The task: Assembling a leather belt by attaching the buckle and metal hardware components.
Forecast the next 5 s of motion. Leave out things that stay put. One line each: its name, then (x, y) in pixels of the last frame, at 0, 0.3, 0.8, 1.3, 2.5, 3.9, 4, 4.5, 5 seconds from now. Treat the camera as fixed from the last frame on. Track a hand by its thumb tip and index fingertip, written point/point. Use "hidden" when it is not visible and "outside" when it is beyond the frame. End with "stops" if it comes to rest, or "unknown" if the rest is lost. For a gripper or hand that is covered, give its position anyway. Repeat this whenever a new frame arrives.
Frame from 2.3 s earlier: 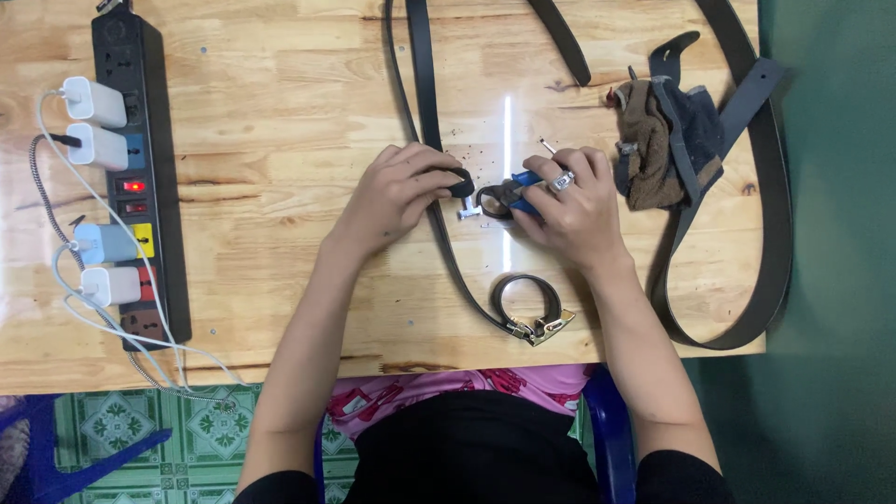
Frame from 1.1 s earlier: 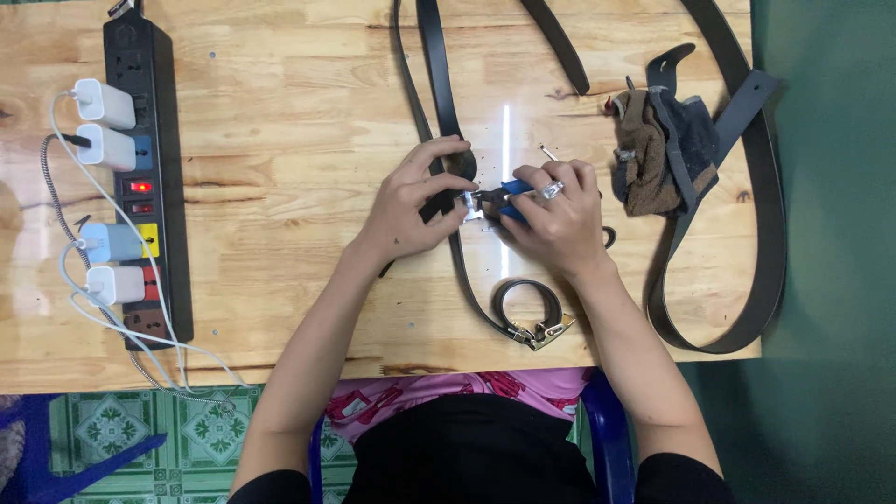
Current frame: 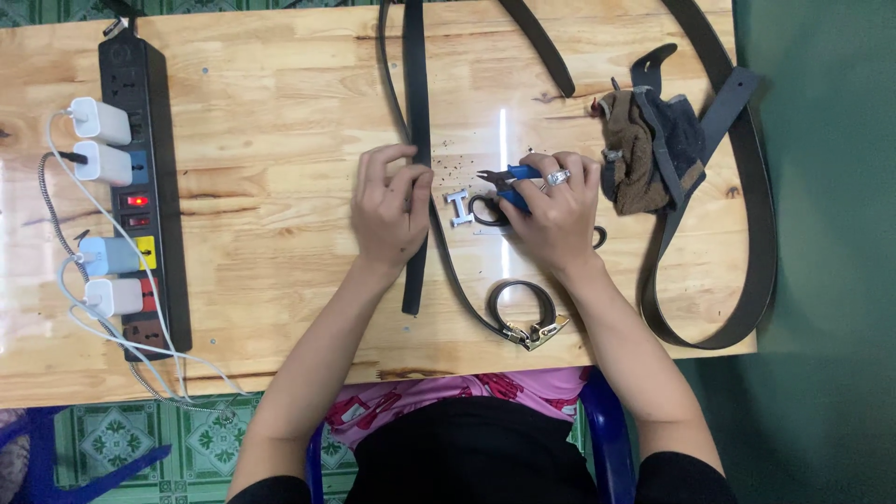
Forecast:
short black leather strap: (419, 140) (420, 145) (468, 152) (454, 155) (447, 159) (462, 154) stops
blue-handled cutters: (514, 183) (515, 182) (520, 193) (501, 207) (487, 210) (496, 205) (498, 206) (498, 206) (505, 204)
left hand: (435, 173)/(424, 175) (432, 188)/(415, 158) (460, 204)/(454, 157) (438, 217)/(448, 214) (436, 214)/(443, 216) (446, 206)/(458, 194) (447, 206)/(458, 192) (452, 202)/(461, 187) (463, 199)/(466, 179)
right hand: (498, 189)/(517, 189) (498, 188)/(519, 190) (494, 209)/(525, 197) (481, 217)/(515, 212) (475, 209)/(499, 215) (480, 202)/(510, 220) (479, 201)/(510, 219) (479, 202)/(510, 221) (487, 201)/(509, 216)

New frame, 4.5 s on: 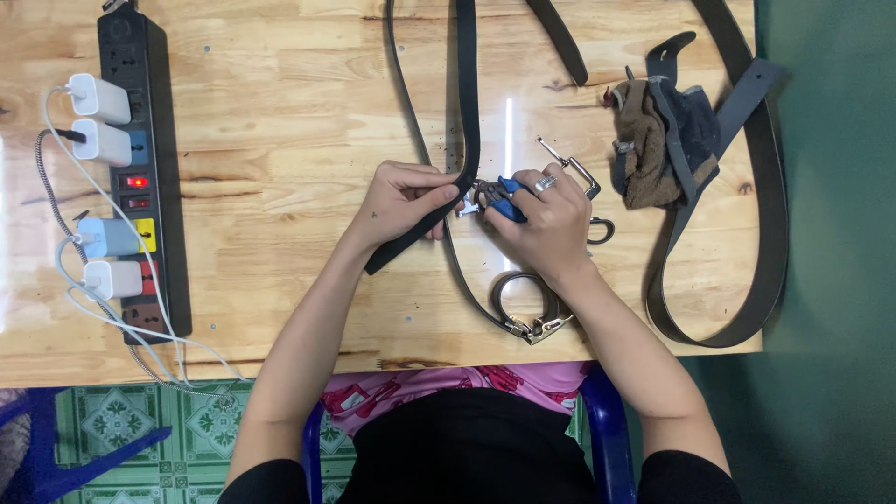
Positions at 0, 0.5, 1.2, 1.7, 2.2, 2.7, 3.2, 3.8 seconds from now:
blue-handled cutters: (505, 196) (513, 194) (523, 187) (515, 188) (514, 190) (508, 191) stops

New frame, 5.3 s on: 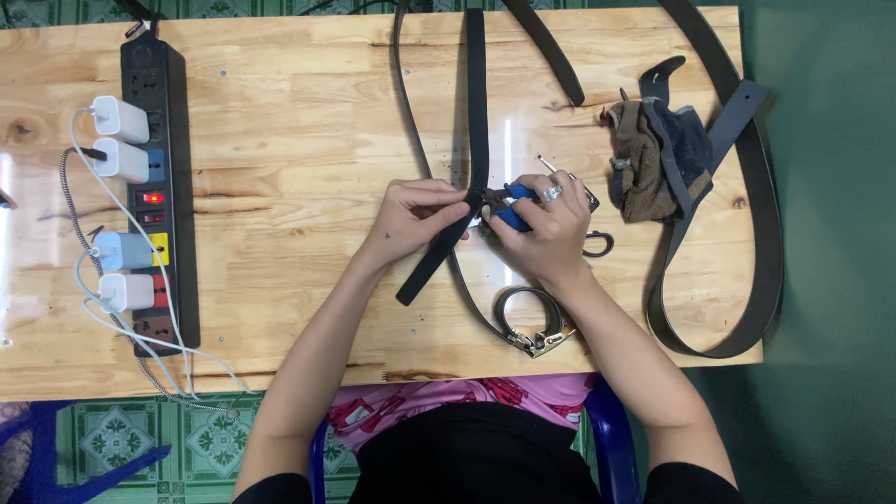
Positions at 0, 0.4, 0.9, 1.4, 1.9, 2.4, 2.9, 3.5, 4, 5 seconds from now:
short black leather strap: (479, 160) (446, 154) (399, 148) (494, 142) (491, 140) (491, 142) (486, 143) (489, 144) (487, 145) (476, 137)
blue-handled cutters: (511, 206) (522, 203) (524, 198) (537, 178) (518, 190) (515, 192) (517, 196) (523, 190) (514, 194) (511, 197)
left hand: (468, 208)/(475, 191) (447, 186)/(441, 155) (398, 164)/(401, 162) (478, 186)/(482, 163) (477, 190)/(479, 163) (477, 189)/(475, 161) (480, 190)/(480, 168) (474, 188)/(476, 160) (476, 190)/(477, 164) (455, 183)/(461, 156)
right hand: (499, 202)/(517, 217) (506, 196)/(525, 214) (506, 192)/(527, 211) (520, 181)/(539, 191) (500, 199)/(520, 198) (500, 199)/(517, 200) (504, 203)/(524, 210) (504, 189)/(527, 201) (498, 197)/(520, 206) (491, 198)/(516, 218)

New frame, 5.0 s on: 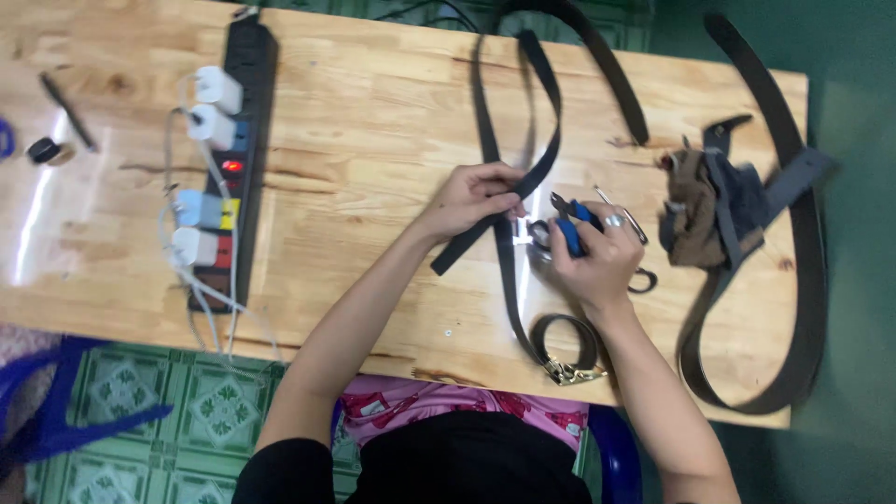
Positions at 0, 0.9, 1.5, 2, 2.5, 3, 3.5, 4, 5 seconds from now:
short black leather strap: (547, 160) (515, 130) (514, 153) (517, 166) (541, 160) (555, 161) stops
blue-handled cutters: (573, 221) (570, 221) (564, 223) (553, 214) (579, 203) (583, 200) (582, 204) (577, 207) (579, 213)
left hand: (519, 200)/(528, 175) (501, 178)/(491, 190) (497, 178)/(496, 196) (509, 187)/(503, 193) (516, 192)/(521, 191) (528, 203)/(533, 196) stops
right hand: (554, 219)/(573, 242) (558, 219)/(566, 241) (549, 217)/(561, 233) (539, 216)/(554, 220) (562, 208)/(580, 212) (558, 208)/(582, 207) (562, 209)/(585, 210) (559, 213)/(579, 215) (556, 216)/(578, 231)

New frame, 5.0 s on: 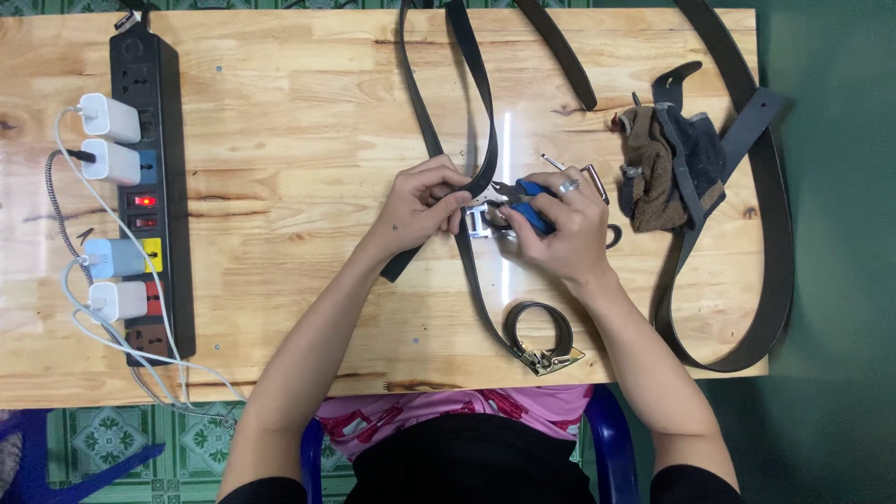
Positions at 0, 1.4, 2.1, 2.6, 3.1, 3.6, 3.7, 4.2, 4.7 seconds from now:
short black leather strap: (491, 150) (487, 153) (489, 149) (452, 150) (444, 154) (455, 152) (456, 151) (500, 157) (507, 158)
blue-handled cutters: (525, 202) (518, 207) (544, 199) (594, 159) stops
silver H-shaped metal piece: (477, 221) (477, 221) (477, 221) (477, 221) (477, 221) (474, 229) (479, 231) (522, 184) (520, 179)
left hand: (468, 192)/(476, 184) (474, 196)/(481, 180) (476, 193)/(482, 178) (440, 163)/(446, 163) (434, 159)/(437, 165) (445, 164)/(449, 167) (444, 166)/(449, 170) (472, 191)/(488, 185) (474, 190)/(493, 180)
right hand: (502, 207)/(529, 217) (494, 205)/(519, 225) (521, 195)/(534, 224) (582, 170)/(599, 167) (506, 221)/(520, 212) (469, 245)/(466, 224) (472, 244)/(472, 220) (514, 209)/(525, 162) (536, 186)/(541, 169)

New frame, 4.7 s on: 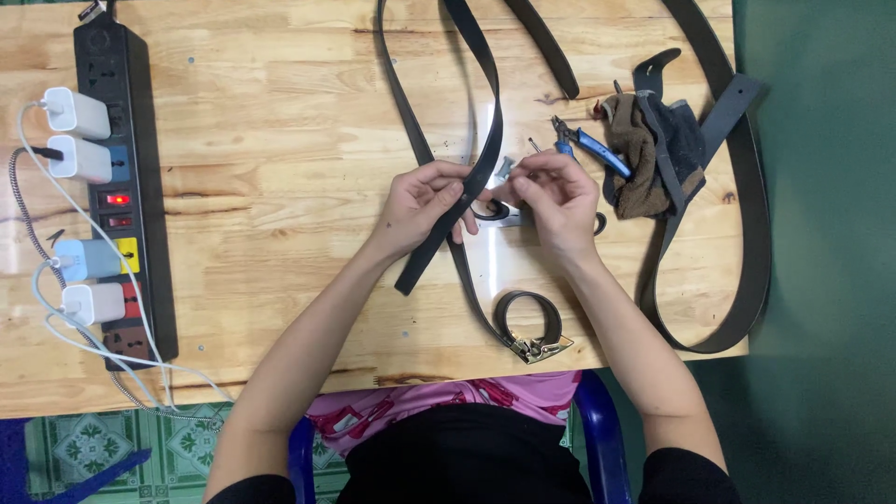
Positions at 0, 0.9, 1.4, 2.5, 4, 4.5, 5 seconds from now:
short black leather strap: (491, 148) (493, 150) (492, 152) (477, 160) (460, 154) (462, 148) (480, 158)
silver H-shaped metal piece: (505, 169) (490, 187) (484, 187) (475, 209) (428, 205) stops
left hand: (460, 181)/(478, 171) (464, 189)/(481, 180) (465, 194)/(481, 183) (466, 221)/(477, 194) (425, 215)/(424, 203) (427, 214)/(426, 207) (427, 212)/(425, 213)
right hand: (522, 176)/(526, 159) (497, 193)/(509, 171) (489, 189)/(490, 191) (486, 201)/(481, 212) (422, 215)/(440, 210) (427, 214)/(442, 214) (433, 215)/(445, 218)

